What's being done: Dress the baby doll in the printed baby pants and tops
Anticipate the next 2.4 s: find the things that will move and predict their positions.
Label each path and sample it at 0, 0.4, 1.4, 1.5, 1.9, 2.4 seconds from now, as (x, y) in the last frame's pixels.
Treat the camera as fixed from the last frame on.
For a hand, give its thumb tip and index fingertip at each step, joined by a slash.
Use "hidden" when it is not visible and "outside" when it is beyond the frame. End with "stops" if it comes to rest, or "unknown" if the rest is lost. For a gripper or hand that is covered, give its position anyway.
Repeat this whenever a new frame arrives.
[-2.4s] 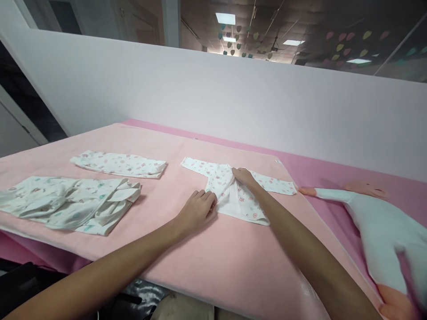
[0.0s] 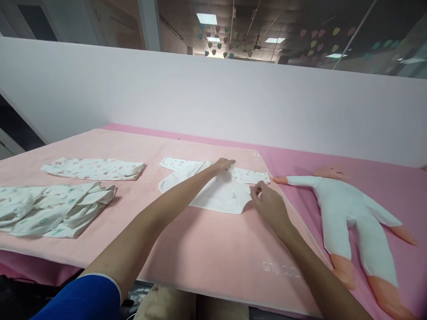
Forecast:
right hand: (252, 189)/(256, 196) (242, 205)/(239, 192) (234, 216)/(230, 196) (235, 213)/(232, 194) (252, 201)/(255, 193) (262, 198)/(258, 196)

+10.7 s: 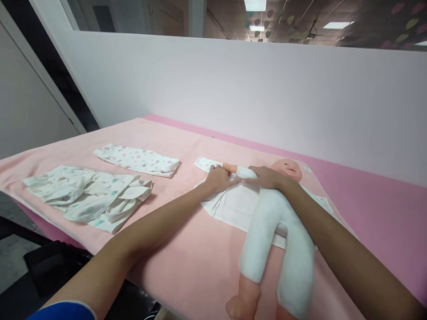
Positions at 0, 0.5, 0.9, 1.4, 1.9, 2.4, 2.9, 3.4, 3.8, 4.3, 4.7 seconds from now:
white printed baby wrap top: (240, 203) (240, 200) (241, 202) (242, 203) (237, 197) (274, 220) (271, 220) (267, 221) (264, 224) (260, 216) (258, 211)
baby doll with white cloth body: (279, 209) (280, 209) (281, 208) (281, 207) (273, 202) (245, 194) (239, 191) (241, 191) (239, 193) (233, 186) (232, 187)
left hand: (241, 179)/(227, 181) (231, 170)/(226, 171) (226, 162)/(224, 165) (232, 167)/(228, 170) (232, 168)/(229, 170) (237, 164)/(233, 165) (231, 161)/(230, 162) (228, 163)/(226, 162) (282, 207)/(285, 199) (276, 173)/(276, 167) (274, 178)/(274, 172)

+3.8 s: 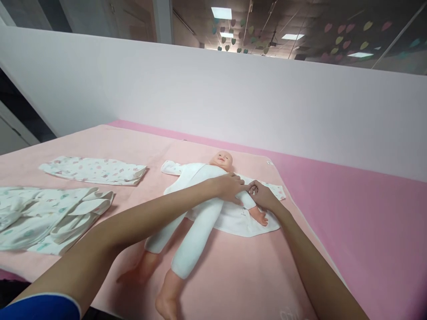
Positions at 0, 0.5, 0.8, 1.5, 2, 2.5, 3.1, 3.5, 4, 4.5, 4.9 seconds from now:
white printed baby wrap top: (235, 217) (232, 210) (230, 206) (234, 205) (229, 205) (234, 197) (240, 194) (240, 194) (242, 200) stops
baby doll with white cloth body: (208, 191) (202, 185) (201, 186) (202, 190) (206, 190) (208, 186) (214, 186) stops
left hand: (242, 199)/(246, 191) (236, 169)/(237, 163) (235, 173)/(236, 168) (243, 184)/(243, 176) (216, 164)/(225, 164) (169, 174)/(171, 167) (164, 172)/(163, 169) (175, 189)/(169, 183) (174, 193)/(165, 196) (164, 187)/(159, 179) (201, 159)/(197, 165)

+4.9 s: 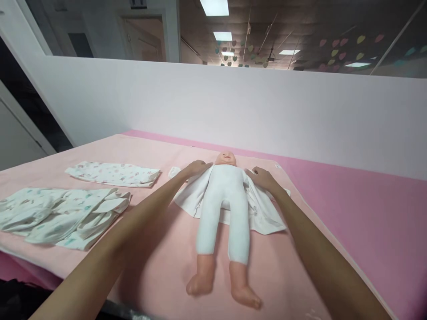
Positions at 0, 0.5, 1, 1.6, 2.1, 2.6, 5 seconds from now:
left hand: (212, 162)/(207, 168) (216, 163)/(214, 170) (216, 162)/(209, 169) (216, 163)/(208, 169) (212, 161)/(208, 164) (201, 211)/(202, 209) (179, 171)/(174, 171)
right hand: (246, 170)/(252, 175) (248, 168)/(249, 175) (254, 177)/(265, 183) (267, 208)/(267, 206) (280, 210)/(282, 202) (255, 234)/(250, 231) (280, 193)/(285, 197)

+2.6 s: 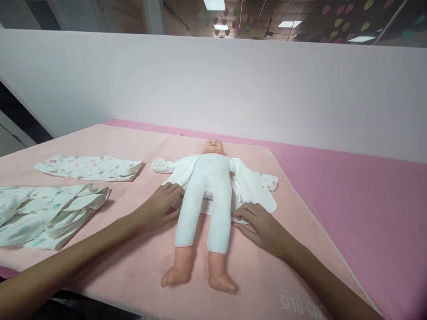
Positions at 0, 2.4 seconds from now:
left hand: (183, 202)/(185, 201) (163, 161)/(159, 162)
right hand: (237, 223)/(233, 220) (267, 180)/(273, 184)

